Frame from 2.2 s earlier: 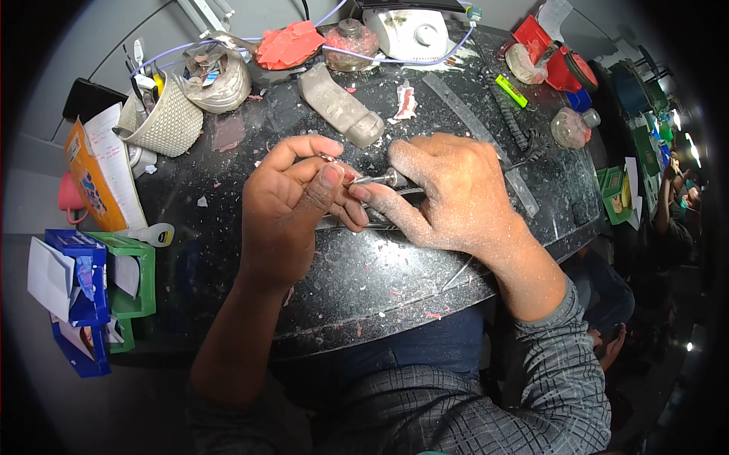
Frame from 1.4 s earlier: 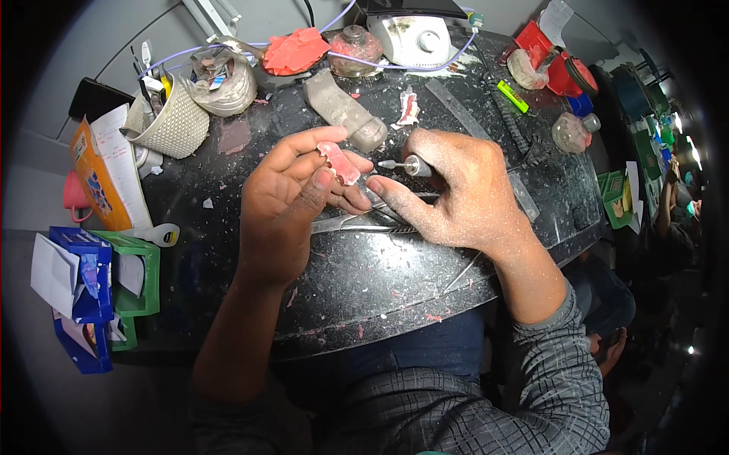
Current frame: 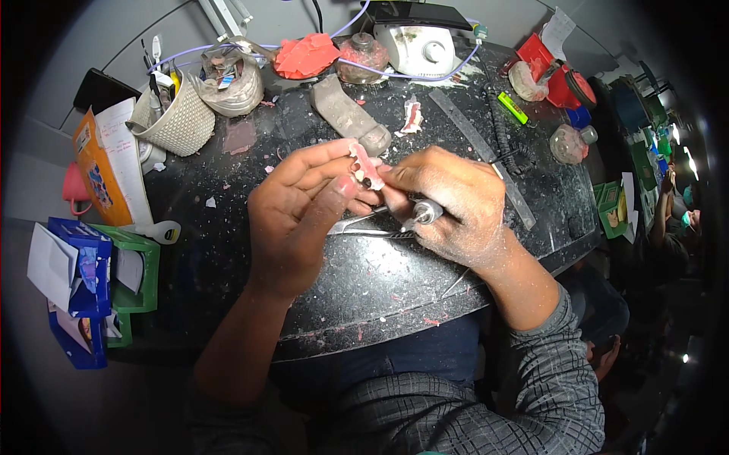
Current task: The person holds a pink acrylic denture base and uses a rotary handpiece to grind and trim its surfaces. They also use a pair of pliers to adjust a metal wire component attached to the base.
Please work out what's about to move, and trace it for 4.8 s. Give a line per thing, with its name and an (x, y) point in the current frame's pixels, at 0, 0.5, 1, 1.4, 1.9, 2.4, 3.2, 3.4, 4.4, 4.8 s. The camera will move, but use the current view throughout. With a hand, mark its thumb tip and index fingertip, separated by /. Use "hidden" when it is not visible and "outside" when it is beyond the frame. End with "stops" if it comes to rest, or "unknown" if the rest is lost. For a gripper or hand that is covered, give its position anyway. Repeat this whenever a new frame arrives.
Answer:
pink acrylic denture base: (364, 167) (353, 166) (337, 180) (361, 211) (364, 181) (379, 187) (361, 195) (365, 208) (366, 245) (366, 247)
rotary handpiece: (427, 212) (431, 178) (424, 165) (426, 179) (436, 177) (446, 192) (417, 175) (414, 196) (406, 231) (405, 233)
left hand: (353, 180)/(352, 143) (345, 178)/(354, 143) (358, 193)/(353, 153) (379, 227)/(388, 216) (369, 200)/(366, 169) (368, 194)/(375, 169) (347, 186)/(362, 189) (351, 197)/(363, 207) (367, 225)/(366, 245) (368, 226)/(365, 247)
right hand: (395, 200)/(391, 181) (396, 195)/(404, 168) (387, 183)/(414, 176) (380, 201)/(397, 181) (396, 187)/(400, 174) (391, 198)/(397, 182) (384, 197)/(405, 182) (375, 240)/(420, 199) (378, 264)/(399, 224) (374, 266)/(396, 227)

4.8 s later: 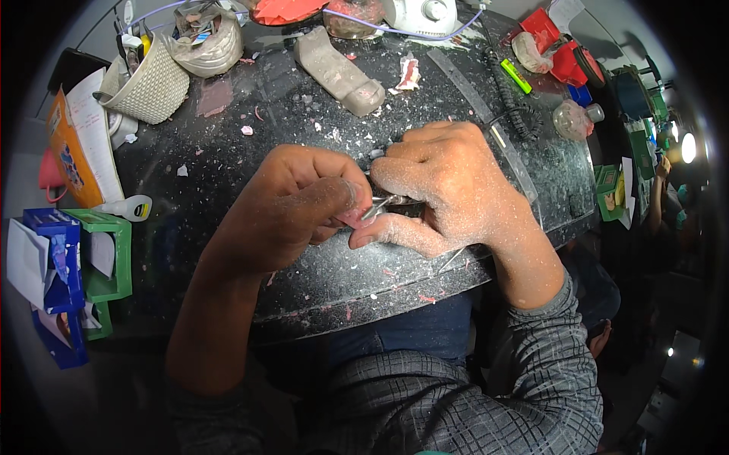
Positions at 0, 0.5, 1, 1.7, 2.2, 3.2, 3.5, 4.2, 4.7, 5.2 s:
rotary handpiece: (400, 199) (400, 203) (394, 201) (393, 201) (388, 202) (381, 210) (379, 213) stops
left hand: (358, 189)/(354, 215) (358, 191)/(354, 217) (357, 194)/(350, 221) (349, 191)/(355, 219) (352, 191)/(355, 220) (343, 203)/(342, 225) (343, 205)/(346, 226) (346, 206)/(338, 229) stops

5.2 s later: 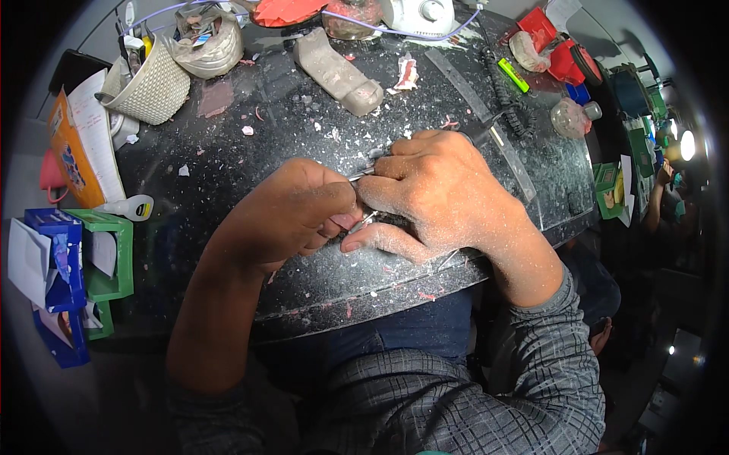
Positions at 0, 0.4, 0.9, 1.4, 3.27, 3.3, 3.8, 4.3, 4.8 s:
pink acrylic denture base: (347, 218) (352, 212) (355, 209) (355, 207) (376, 182) stops
rotary handpiece: (375, 212) (384, 203) (385, 200) (386, 197) (420, 171) stops
left hand: (348, 204)/(335, 227) (354, 193)/(348, 219) (356, 186)/(353, 211) (356, 188)/(352, 210) (359, 169)/(370, 182) (359, 168)/(370, 182) (363, 163)/(372, 176) (361, 164)/(374, 177) (364, 159)/(375, 175)
right hand: (364, 242)/(379, 198) (366, 234)/(389, 190) (364, 226)/(390, 185) (364, 222)/(392, 181) (374, 214)/(418, 166) stops

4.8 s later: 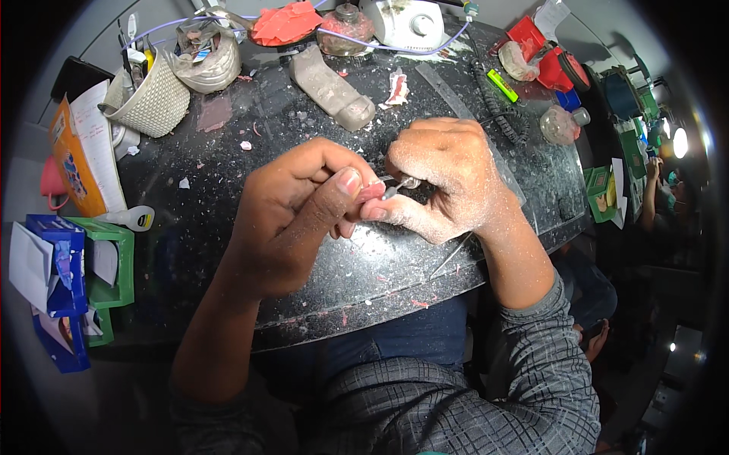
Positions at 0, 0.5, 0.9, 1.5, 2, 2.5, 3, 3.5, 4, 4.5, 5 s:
pink acrylic denture base: (370, 191) (362, 181) (364, 187) (375, 200) (376, 199) (367, 184) (365, 173) (354, 166) (368, 164) (365, 172) (367, 171)
rotary handpiece: (410, 182) (402, 177) (406, 169) (414, 184) (414, 186) (408, 184) (414, 161) (404, 145) (411, 159) (406, 163) (403, 162)
left hand: (356, 174)/(367, 188) (346, 165)/(358, 179) (350, 167)/(361, 185) (360, 180)/(370, 196) (361, 179)/(372, 195) (356, 166)/(367, 180) (347, 165)/(360, 174) (342, 156)/(354, 162) (369, 181)/(372, 143) (370, 191)/(358, 149) (372, 195)/(359, 156)
right hand: (365, 221)/(411, 181) (360, 214)/(411, 180) (360, 215)/(412, 177) (370, 225)/(405, 191) (370, 222)/(405, 194) (370, 235)/(407, 194) (370, 199)/(409, 173) (358, 187)/(405, 160) (361, 205)/(406, 172) (354, 223)/(401, 175) (354, 221)/(413, 178)

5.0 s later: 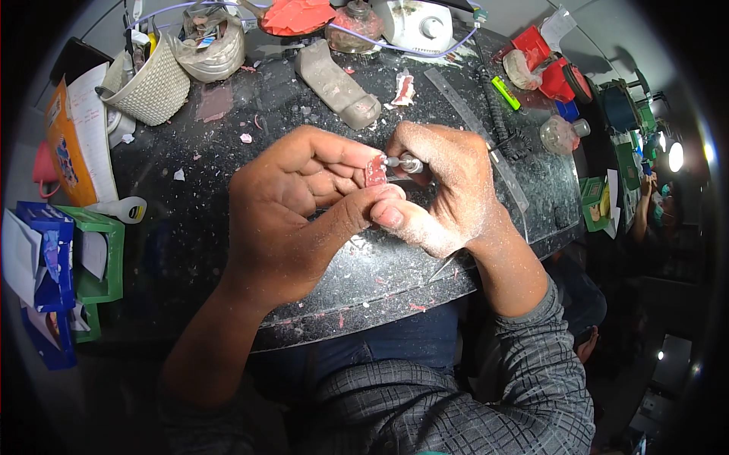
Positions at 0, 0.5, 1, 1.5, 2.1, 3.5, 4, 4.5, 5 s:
pink acrylic denture base: (375, 171) (372, 166) (372, 165) (357, 182) (352, 217) (352, 221) (346, 218) (345, 216) (339, 218)
rotary handpiece: (411, 164) (411, 161) (409, 162) (411, 147) (395, 197) (387, 202) stops
left hand: (379, 196)/(367, 155) (382, 193)/(365, 151) (379, 189)/(366, 150) (349, 156)/(373, 167) (353, 175)/(344, 219) (361, 179)/(344, 224) (355, 178)/(348, 219) (354, 182)/(344, 222) (348, 185)/(340, 211)
right hand: (359, 221)/(420, 180) (355, 212)/(414, 173) (355, 212)/(408, 171) (360, 194)/(415, 160) (354, 246)/(396, 196) (350, 248)/(372, 204) (350, 247)/(367, 199) (349, 247)/(383, 203) (347, 248)/(382, 201)

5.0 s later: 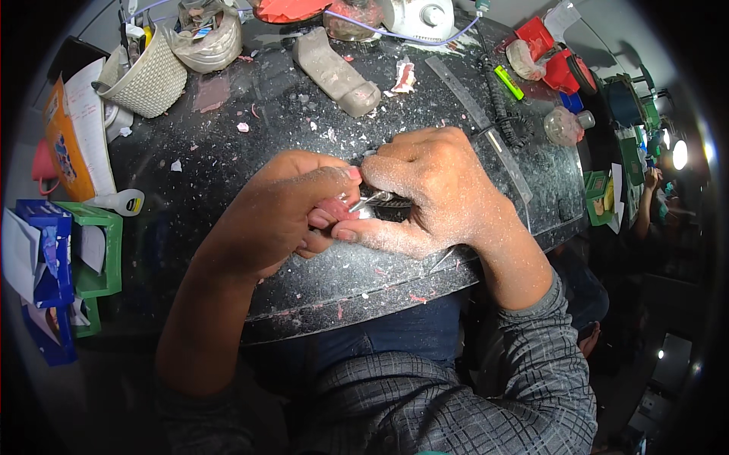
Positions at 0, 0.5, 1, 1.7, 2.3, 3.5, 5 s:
pink acrylic denture base: (337, 207) (339, 208) (337, 209) (336, 210) (335, 209) (334, 180) (342, 141)
rotary handpiece: (384, 196) (387, 196) (383, 197) (384, 200) (379, 198) (409, 173) (390, 157)
left hand: (346, 173)/(338, 200) (352, 172)/(335, 207) (348, 167)/(338, 204) (348, 172)/(332, 208) (342, 170)/(340, 194) (328, 143)/(340, 174) (313, 117)/(323, 109)
right hand: (345, 237)/(382, 189) (345, 237)/(391, 194) (343, 240)/(387, 193) (344, 238)/(389, 193) (341, 234)/(386, 191) (363, 204)/(420, 176) (361, 167)/(366, 137)

